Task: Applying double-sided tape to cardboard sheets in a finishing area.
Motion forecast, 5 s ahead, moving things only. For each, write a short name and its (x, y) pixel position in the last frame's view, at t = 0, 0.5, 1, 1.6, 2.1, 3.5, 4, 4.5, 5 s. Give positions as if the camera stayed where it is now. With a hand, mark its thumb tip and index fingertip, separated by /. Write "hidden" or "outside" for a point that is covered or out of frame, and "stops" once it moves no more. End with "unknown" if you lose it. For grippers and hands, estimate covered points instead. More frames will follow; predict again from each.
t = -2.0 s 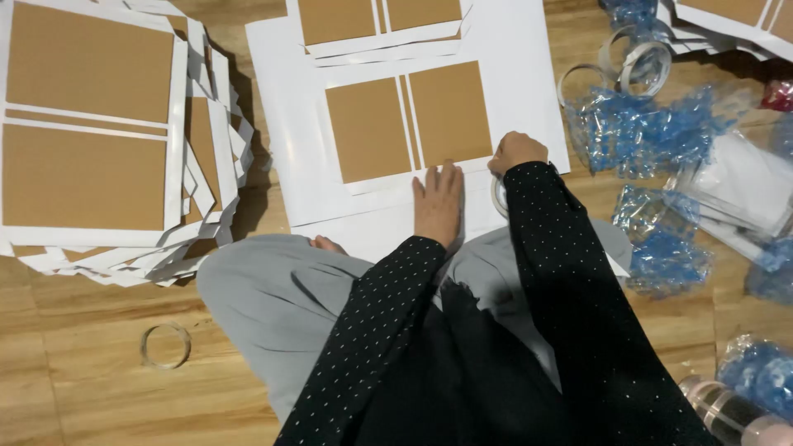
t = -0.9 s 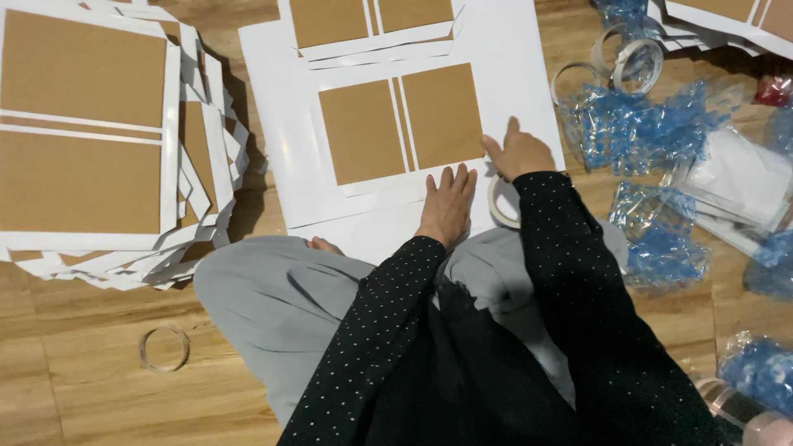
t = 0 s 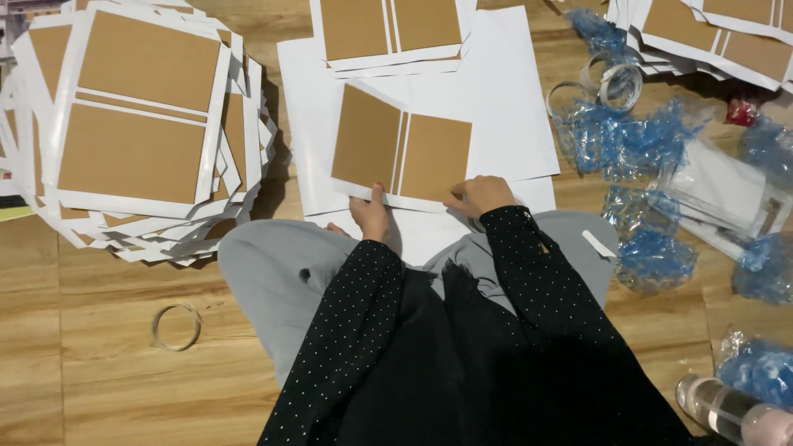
brown cardboard cover with white paper border: (401, 151) (437, 89) (414, 117) stops
roll of white double-sided tape: (481, 221) (512, 201) (486, 204) (452, 224) (452, 217) stops
left hand: (384, 182)/(369, 184) (382, 65)/(378, 51) (403, 180)/(406, 165) (429, 207)/(428, 205) (412, 193)/(412, 187) stops
right hand: (445, 202)/(454, 192) (545, 165)/(542, 159) (497, 181)/(490, 175) (437, 205)/(439, 201) (433, 194)/(436, 190) stops

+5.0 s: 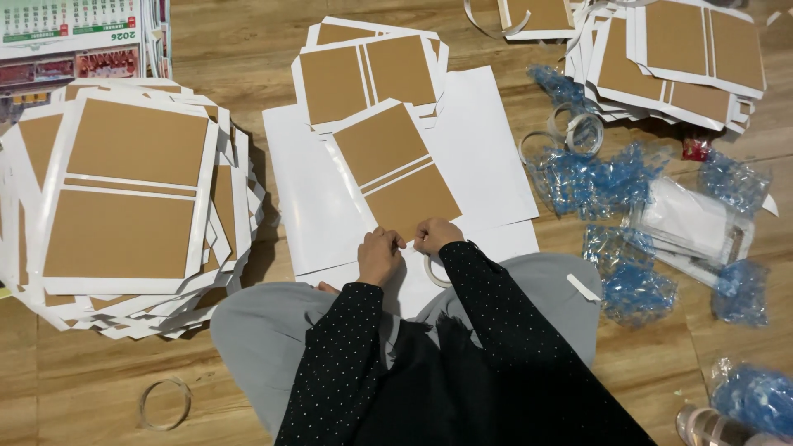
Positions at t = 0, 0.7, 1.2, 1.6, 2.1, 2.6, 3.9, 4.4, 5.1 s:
roll of white double-sided tape: (440, 268) (437, 270) (438, 271) (437, 271) (435, 272) (435, 271) (481, 247) (479, 247) (474, 247)
left hand: (396, 253)/(400, 248) (402, 257)/(399, 248) (406, 252)/(400, 249) (401, 250)/(395, 248) (394, 252)/(395, 247) (399, 249)/(392, 238) (397, 249)/(391, 237) (399, 250)/(391, 236) (444, 246)/(451, 226)
right hand: (419, 244)/(420, 244) (415, 243)/(417, 245) (415, 245)/(418, 245) (413, 245)/(417, 246) (412, 246)/(416, 245) (413, 245)/(418, 244) (462, 226)/(466, 224) stops

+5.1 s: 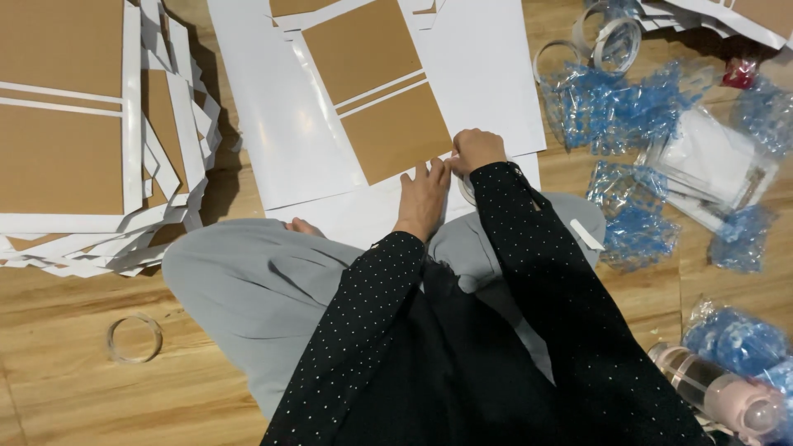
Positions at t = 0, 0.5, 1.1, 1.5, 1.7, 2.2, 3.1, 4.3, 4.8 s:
brown cardboard cover with white paper border: (382, 93) (382, 93) (380, 103) (380, 111) (408, 101) (390, 105) stops
roll of white double-sided tape: (470, 187) (497, 153) (458, 203) (461, 210) (473, 205) (476, 199) (383, 212) stops
left hand: (435, 187)/(445, 163) (434, 194)/(442, 161) (364, 164)/(327, 159) (353, 166)/(329, 156) (358, 146)/(345, 111) (346, 126)/(346, 103) (339, 184)/(343, 176) stops
right hand: (454, 161)/(460, 158) (479, 90)/(503, 88) (420, 172)/(442, 135) (425, 181)/(444, 148) (446, 168)/(455, 150) (471, 176)/(468, 165) (357, 185)/(361, 184) stops

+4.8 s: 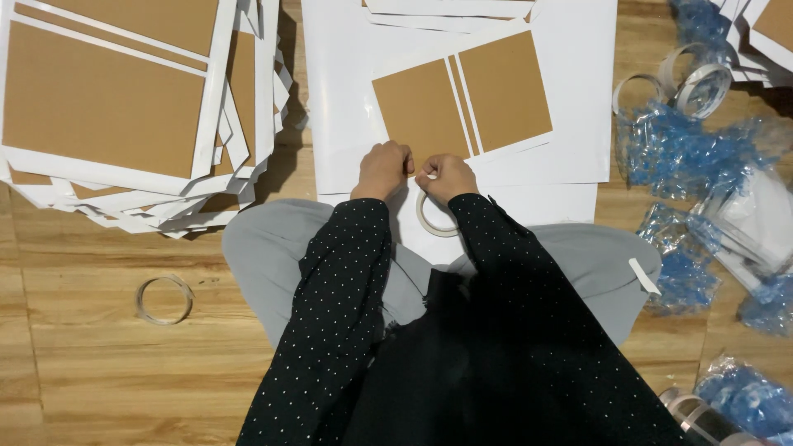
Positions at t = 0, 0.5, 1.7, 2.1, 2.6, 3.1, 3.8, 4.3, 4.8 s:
brown cardboard cover with white paper border: (463, 105) (463, 105) (463, 105) (463, 105) (463, 105) (465, 108) (449, 117) stops
roll of white double-sided tape: (439, 213) (439, 213) (578, 158) (571, 159) (572, 157) (557, 177) (533, 205) (527, 207) (576, 173)
left hand: (400, 177)/(406, 170) (400, 175)/(408, 158) (403, 177)/(404, 155) (403, 177)/(403, 154) (403, 172)/(405, 153) (446, 165)/(457, 143) (442, 205)/(432, 176) (493, 208)/(514, 176) (496, 206)/(515, 172)
right hand: (421, 178)/(422, 177) (422, 178)/(425, 177) (559, 139)/(566, 135) (556, 136)/(562, 132) (561, 132)/(564, 135) (554, 145)/(554, 148) (521, 175)/(529, 174) (512, 174)/(522, 172) (585, 99)/(606, 100)

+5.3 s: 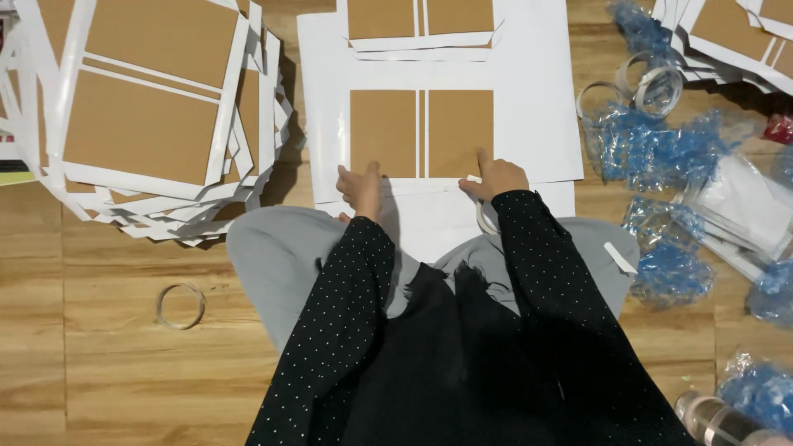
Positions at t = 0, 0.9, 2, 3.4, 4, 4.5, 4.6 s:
brown cardboard cover with white paper border: (423, 134) (436, 146) (443, 153) (421, 102) stops
roll of white double-sided tape: (489, 216) (488, 220) hidden (461, 205) (441, 211) stops
left hand: (380, 164)/(338, 168) (370, 174)/(348, 171) (429, 194)/(401, 181) (415, 183)/(411, 175) stops
right hand: (456, 183)/(481, 152) (477, 196)/(493, 188) (456, 201)/(481, 196) (440, 184)/(445, 180) (423, 180)/(428, 182) stops

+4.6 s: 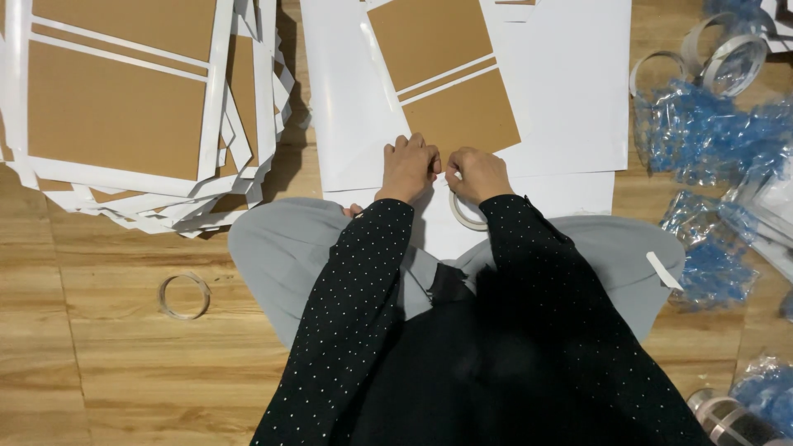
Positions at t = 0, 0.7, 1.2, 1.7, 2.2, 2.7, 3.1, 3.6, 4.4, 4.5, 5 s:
roll of white double-sided tape: (470, 208) (470, 210) (510, 192) (552, 173) (549, 177) (549, 178) (544, 176) (558, 167) (564, 170) (581, 147) (530, 199)
left hand: (434, 179)/(433, 169) (440, 181)/(435, 171) (431, 172)/(435, 154) (428, 170)/(433, 154) (428, 168)/(434, 155) (430, 169)/(433, 155) (430, 169)/(434, 154) (429, 168)/(433, 156) (494, 174)/(514, 152) (486, 178)/(506, 157) (490, 198)/(496, 176)
right hand: (449, 176)/(453, 173) (450, 177)/(454, 176) (460, 180)/(475, 145) (524, 152)/(532, 147) (530, 148)/(533, 147) (528, 151)/(529, 147) (528, 151)/(529, 145) (530, 144)/(530, 147) (525, 147)/(527, 147) (525, 133)/(522, 131) (508, 130)/(544, 119)

